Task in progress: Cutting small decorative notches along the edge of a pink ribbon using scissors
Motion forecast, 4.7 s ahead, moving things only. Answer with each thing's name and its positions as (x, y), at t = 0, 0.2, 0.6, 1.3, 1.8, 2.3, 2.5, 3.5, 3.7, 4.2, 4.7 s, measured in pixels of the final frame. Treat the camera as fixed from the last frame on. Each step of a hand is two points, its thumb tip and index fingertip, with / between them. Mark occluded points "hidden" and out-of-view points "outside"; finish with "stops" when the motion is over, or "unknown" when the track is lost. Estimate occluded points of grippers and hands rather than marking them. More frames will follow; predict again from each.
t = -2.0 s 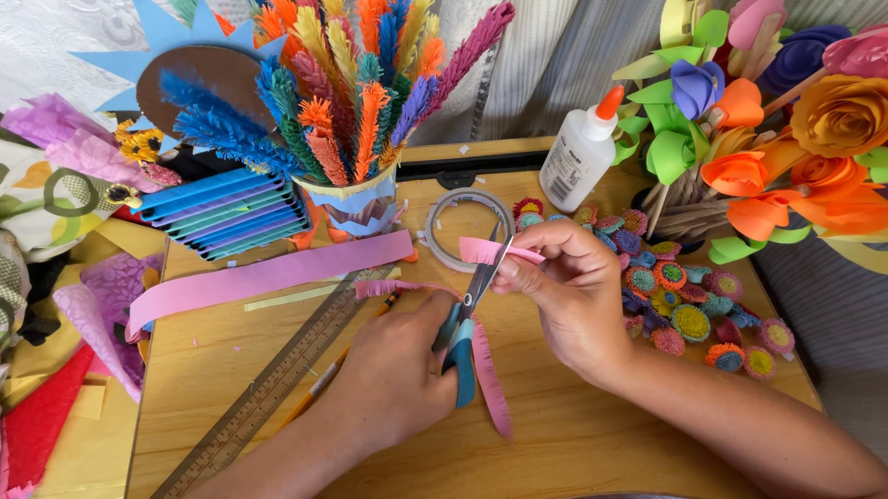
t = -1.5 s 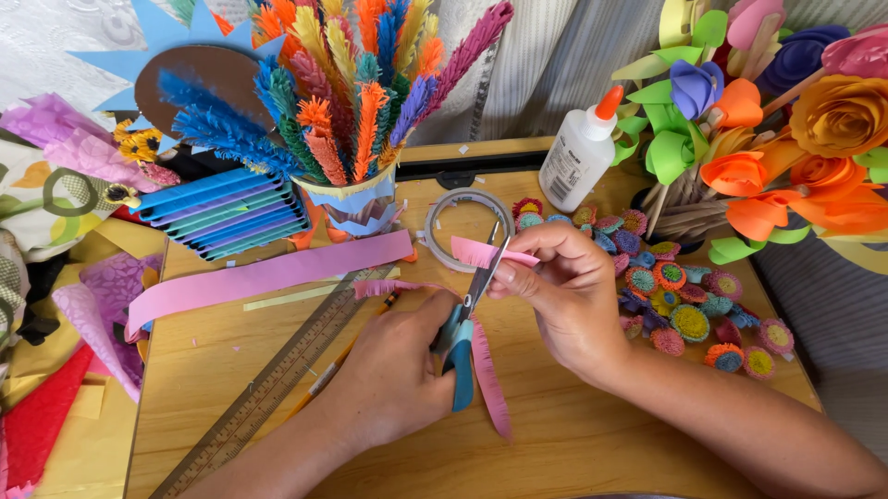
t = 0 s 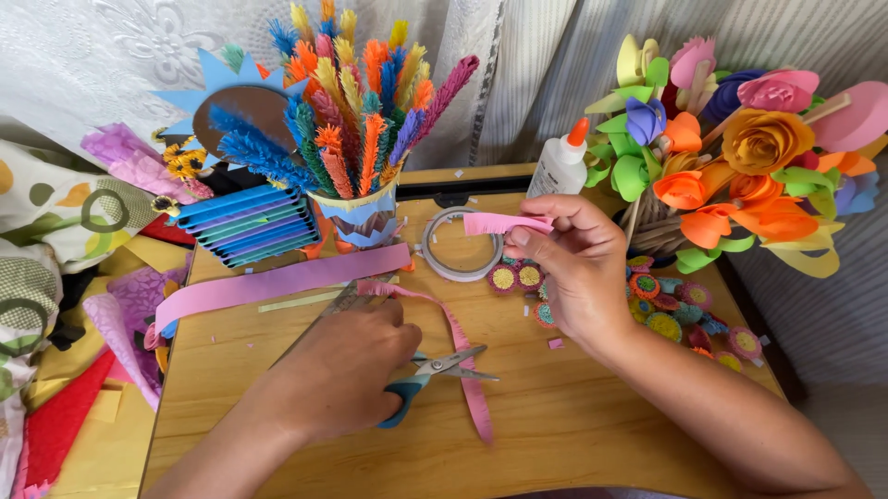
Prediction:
teal-handled scissors: (430, 369) (432, 366) (431, 359) (431, 359) (431, 359) (431, 359) (431, 359) (432, 363) (434, 362) (418, 294) (465, 288)
short pink fringed ribbon strip: (506, 223) (505, 224) (502, 228) (491, 234) (488, 234) (482, 234) (483, 234) (491, 222) (491, 222) (509, 201) (506, 211)
left hand: (385, 395)/(389, 366) (392, 376)/(405, 370) (441, 226)/(432, 227) (474, 235)/(490, 224) (478, 239)/(496, 224) (477, 236)/(493, 226) (475, 237)/(489, 225) (403, 396)/(397, 377) (408, 384)/(405, 379) (394, 363)/(399, 268) (452, 345)/(437, 321)
right hand: (514, 236)/(526, 209) (515, 234)/(525, 213) (512, 236)/(521, 221) (495, 242)/(500, 224) (496, 240)/(500, 225) (496, 241)/(500, 222) (496, 240)/(500, 225) (504, 229)/(510, 221) (504, 229)/(510, 223) (523, 210)/(531, 201) (517, 225)/(526, 215)

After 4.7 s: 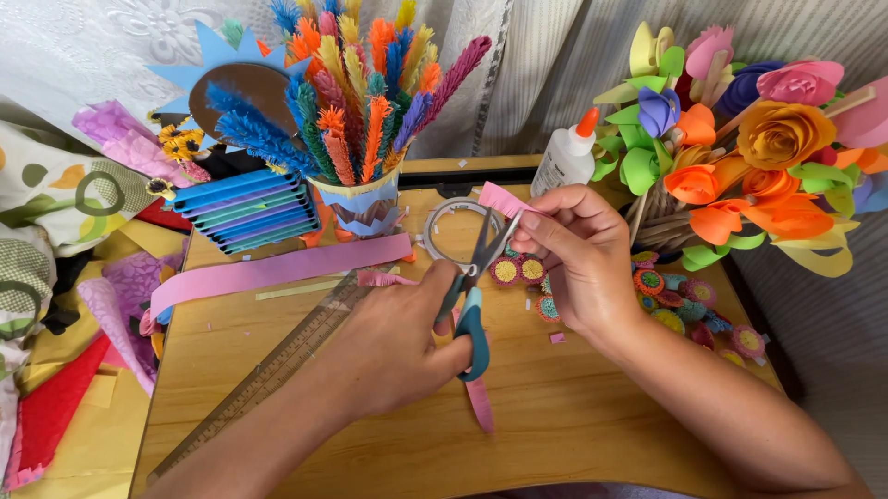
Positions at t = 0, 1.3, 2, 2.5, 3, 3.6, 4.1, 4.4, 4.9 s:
short pink fringed ribbon strip: (513, 205) (500, 229) stops
left hand: (455, 339)/(440, 315) (448, 336)/(443, 316) (447, 337)/(446, 318) (450, 337)/(445, 322) (450, 336)/(465, 302) (449, 336)/(446, 321) (449, 336)/(447, 319) (445, 334)/(456, 297) (445, 333)/(453, 306)
right hand: (524, 220)/(534, 210) (512, 241)/(523, 232) stops

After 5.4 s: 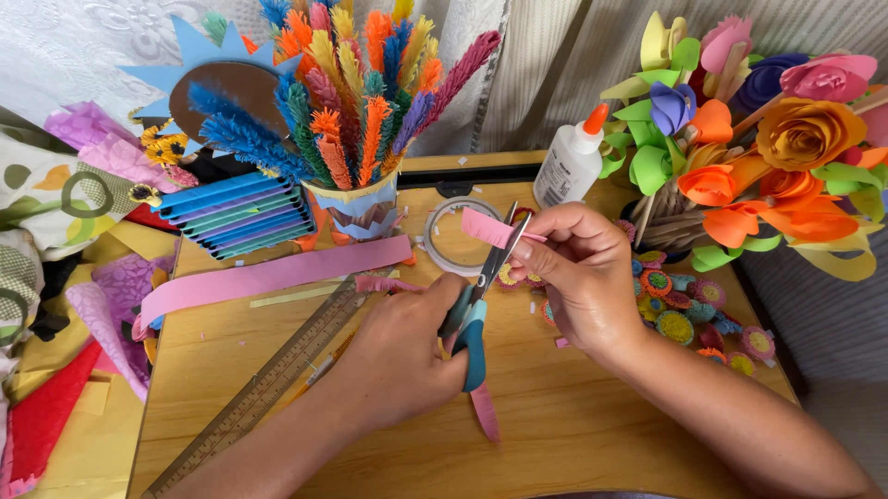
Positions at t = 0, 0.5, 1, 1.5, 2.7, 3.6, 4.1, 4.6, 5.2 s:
left hand: (452, 348)/(447, 330) (457, 350)/(447, 332) (448, 348)/(450, 323) (446, 345)/(454, 312) (447, 350)/(447, 334) (448, 350)/(462, 317) (444, 346)/(449, 316) (448, 349)/(456, 321) (454, 354)/(452, 334)

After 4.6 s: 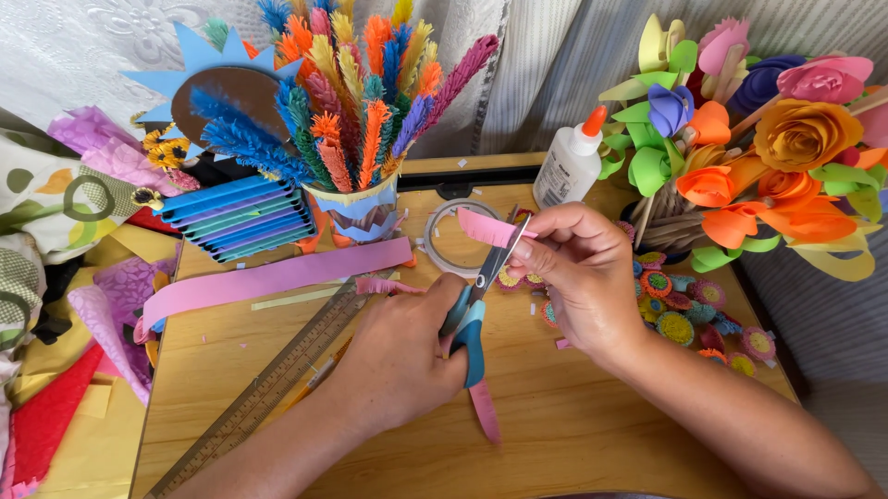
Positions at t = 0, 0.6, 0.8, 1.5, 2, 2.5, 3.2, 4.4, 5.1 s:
short pink fringed ribbon strip: (493, 230) (489, 235) (493, 231) (493, 237) (493, 233) (493, 229) (485, 227) (479, 224) (477, 220)

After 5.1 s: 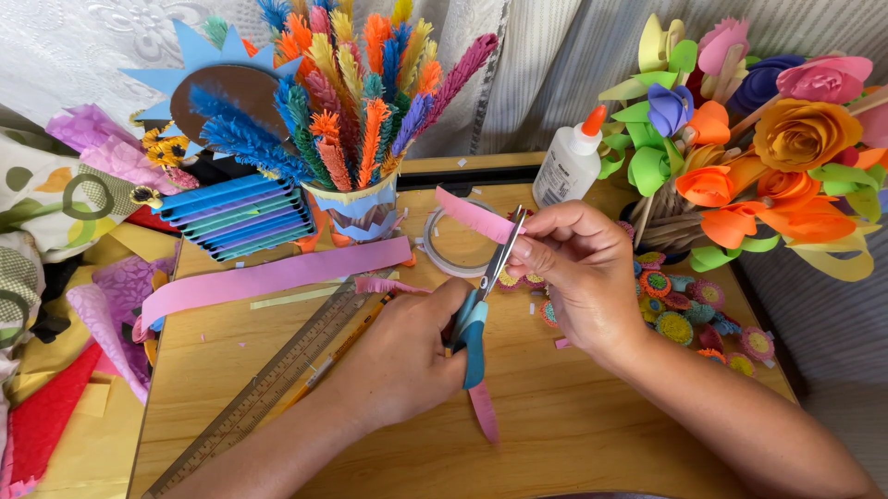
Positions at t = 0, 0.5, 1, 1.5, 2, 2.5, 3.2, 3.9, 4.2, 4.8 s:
teal-handled scissors: (481, 292) (472, 293) (443, 281) (433, 262) (391, 250) (423, 266) (443, 279) (417, 285) (438, 305) (446, 305)
short pink fringed ribbon strip: (477, 219) (471, 228) (506, 202) (495, 221) (486, 288) (499, 319) (475, 327) (500, 199) (495, 223) (478, 244)
left hand: (454, 355)/(452, 337) (450, 351)/(455, 324) (420, 337)/(414, 319) (464, 317)/(430, 278) (461, 289)/(430, 251) (482, 329)/(461, 280) (450, 331)/(454, 290) (385, 344)/(390, 309) (391, 359)/(403, 322) (401, 354)/(401, 335)
right hand: (516, 247)/(528, 233) (515, 250)/(533, 238) (541, 225)/(568, 212) (529, 230)/(518, 205) (511, 298)/(512, 257) (536, 319)/(535, 307) (515, 316)/(495, 336) (537, 239)/(526, 218) (528, 267)/(508, 238) (511, 276)/(488, 260)

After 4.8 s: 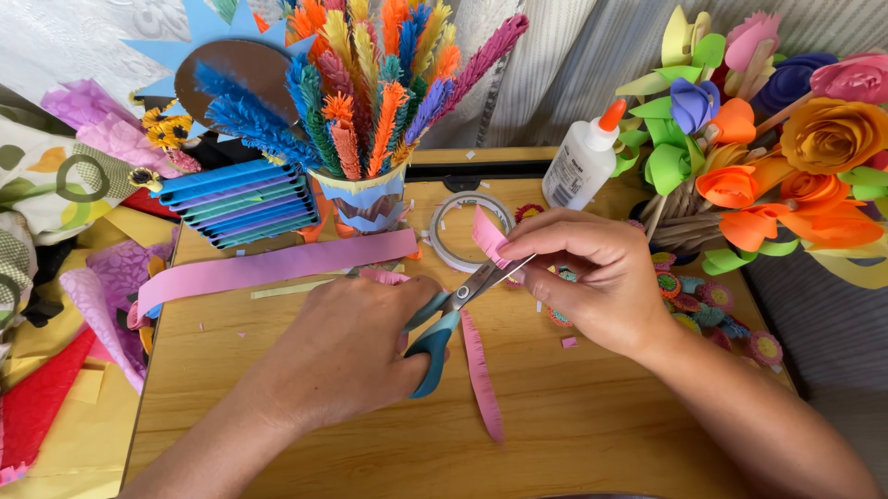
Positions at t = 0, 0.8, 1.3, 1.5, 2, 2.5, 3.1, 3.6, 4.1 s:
left hand: (407, 350)/(407, 331) (409, 351)/(412, 334) (411, 355)/(412, 333) (407, 353)/(409, 337) (404, 349)/(435, 323) (406, 352)/(408, 335) (405, 352)/(413, 340) (408, 352)/(425, 335) (406, 349)/(428, 335)

